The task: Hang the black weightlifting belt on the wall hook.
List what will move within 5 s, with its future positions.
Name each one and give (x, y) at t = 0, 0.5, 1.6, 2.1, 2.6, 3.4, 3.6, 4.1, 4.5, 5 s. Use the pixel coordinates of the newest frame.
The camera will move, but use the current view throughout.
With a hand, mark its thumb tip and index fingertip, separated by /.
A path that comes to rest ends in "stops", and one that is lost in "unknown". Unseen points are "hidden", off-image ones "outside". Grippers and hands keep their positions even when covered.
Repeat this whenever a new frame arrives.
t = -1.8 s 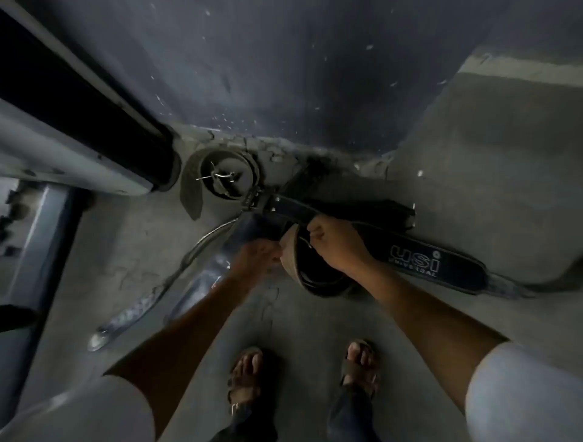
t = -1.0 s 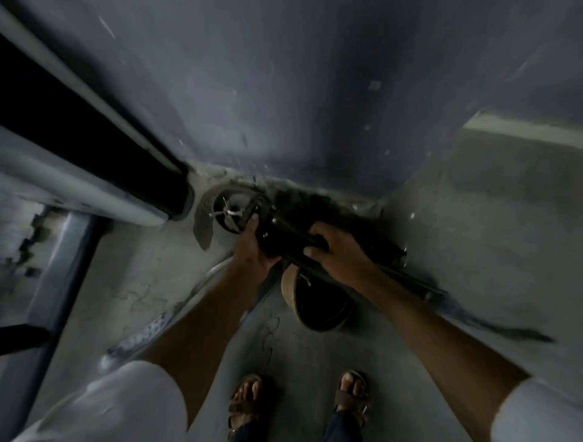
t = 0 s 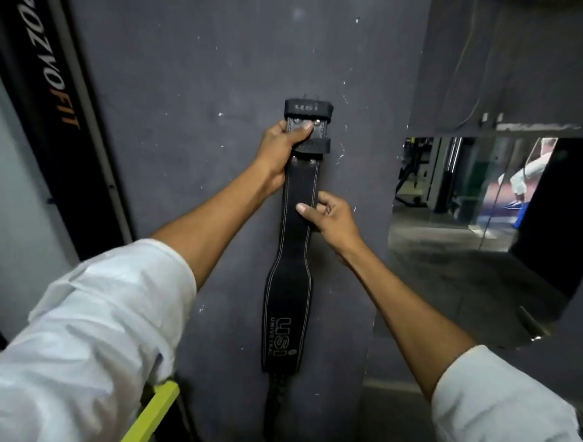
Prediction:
black USI weightlifting belt: (287, 305) (303, 292) (308, 284) (321, 263) (313, 263) (319, 258) (312, 261) (315, 276) (318, 264) (320, 271)
left hand: (311, 134)/(310, 130) (312, 108)/(313, 112) (307, 97)/(321, 111) (314, 61)/(311, 51) (328, 54)/(319, 39) (319, 41)/(304, 24) (326, 43)/(313, 26) (314, 94)/(301, 75) (323, 273)/(319, 252) (282, 170)/(288, 161)
right hand: (295, 205)/(300, 204) (306, 259)/(304, 243) (312, 292)/(312, 270) (326, 317)/(326, 299) (323, 139)/(325, 134) (323, 169)/(330, 162) (325, 109)/(330, 105) (325, 61)/(329, 71) (323, 21)/(331, 35) (327, 37)/(334, 40)

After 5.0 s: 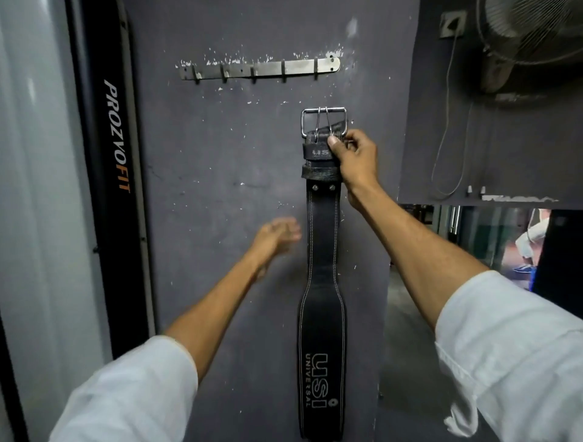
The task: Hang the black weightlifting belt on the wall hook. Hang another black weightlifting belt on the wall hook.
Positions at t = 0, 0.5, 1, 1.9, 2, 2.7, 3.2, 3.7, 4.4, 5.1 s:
black USI weightlifting belt: (322, 324) (315, 315) (321, 293) (313, 240) (314, 234) (322, 238) (309, 239) stops
left hand: (291, 232)/(297, 224) (309, 108)/(312, 114) (316, 103)/(324, 110) (309, 65)/(304, 70) (307, 67)/(300, 68) (304, 82)/(304, 80) (295, 133)/(293, 128) (271, 324)/(271, 318) outside outside
right hand: (328, 141)/(333, 143) (326, 131)/(349, 94) (335, 124)/(327, 119) (323, 79)/(324, 71) (324, 71)/(325, 64) (330, 78)/(332, 68) (320, 133)/(336, 118) (300, 317)/(308, 306) outside outside

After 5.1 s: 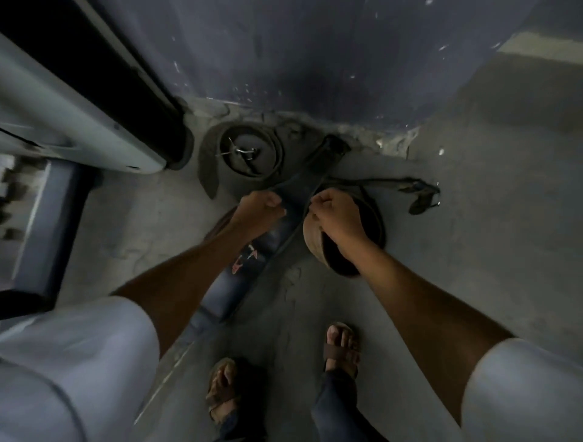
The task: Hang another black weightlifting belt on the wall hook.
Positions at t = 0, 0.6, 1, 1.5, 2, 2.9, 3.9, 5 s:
black weightlifting belt with red logo: (255, 251) (265, 236) (246, 241) hidden hidden hidden hidden hidden
left hand: (283, 213)/(279, 209) (315, 171)/(301, 181) (245, 127)/(255, 131) unknown
right hand: (312, 203)/(311, 204) (339, 167)/(340, 175) outside unknown

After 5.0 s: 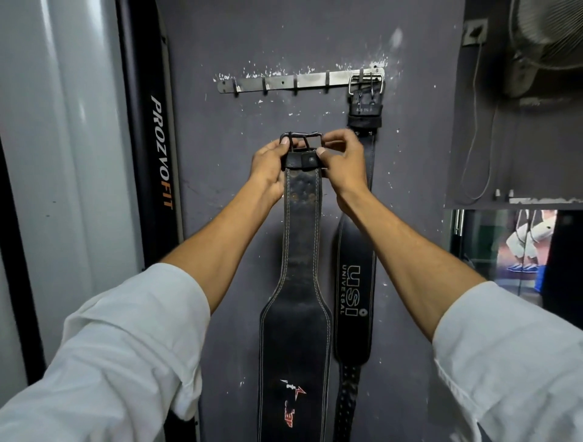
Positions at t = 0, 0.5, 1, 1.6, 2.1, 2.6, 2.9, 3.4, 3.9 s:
black weightlifting belt with red logo: (296, 333) (326, 286) (345, 244) (316, 225) (319, 224) (313, 243) (317, 273) (343, 306) (343, 306)
left hand: (287, 146)/(297, 145) (308, 102)/(310, 106) (321, 114)/(309, 85) (317, 106)/(315, 86) (318, 170)/(314, 140) (310, 244)/(298, 207) (298, 319)/(290, 289) outside outside
right hand: (316, 152)/(318, 140) (332, 103)/(333, 106) (335, 80)/(341, 88) (339, 79)/(340, 77) (330, 150)/(342, 126) (336, 248)/(349, 227) (347, 321)/(356, 301) outside outside

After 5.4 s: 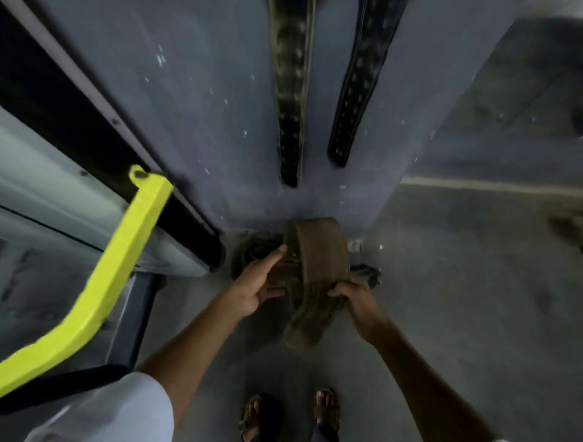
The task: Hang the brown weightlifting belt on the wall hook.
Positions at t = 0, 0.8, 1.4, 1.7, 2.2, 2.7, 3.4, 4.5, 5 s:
brown leather weightlifting belt: (315, 269) (352, 275) (361, 308) (253, 242) hidden hidden hidden hidden hidden
left hand: (287, 247)/(291, 257) (272, 90)/(296, 115) outside unknown
right hand: (328, 292)/(324, 288) (411, 145)/(411, 139) outside unknown

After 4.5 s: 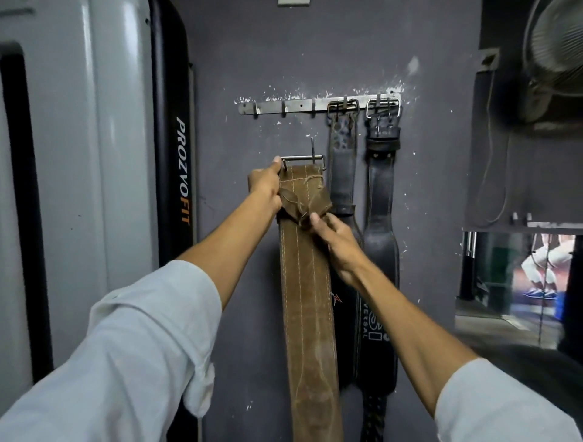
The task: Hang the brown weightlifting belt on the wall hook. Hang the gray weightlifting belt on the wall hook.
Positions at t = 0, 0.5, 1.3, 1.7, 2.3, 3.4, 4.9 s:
brown leather weightlifting belt: (308, 314) (300, 297) (313, 250) (323, 232) (317, 239) (317, 340) hidden
left hand: (282, 159)/(284, 171) (285, 130)/(289, 142) (295, 106)/(294, 113) (299, 126)/(295, 109) (302, 131)/(296, 117) outside outside
right hand: (308, 221)/(306, 219) (313, 358)/(303, 338) (328, 104)/(339, 102) (328, 102)/(331, 101) (321, 121)/(332, 111) outside outside

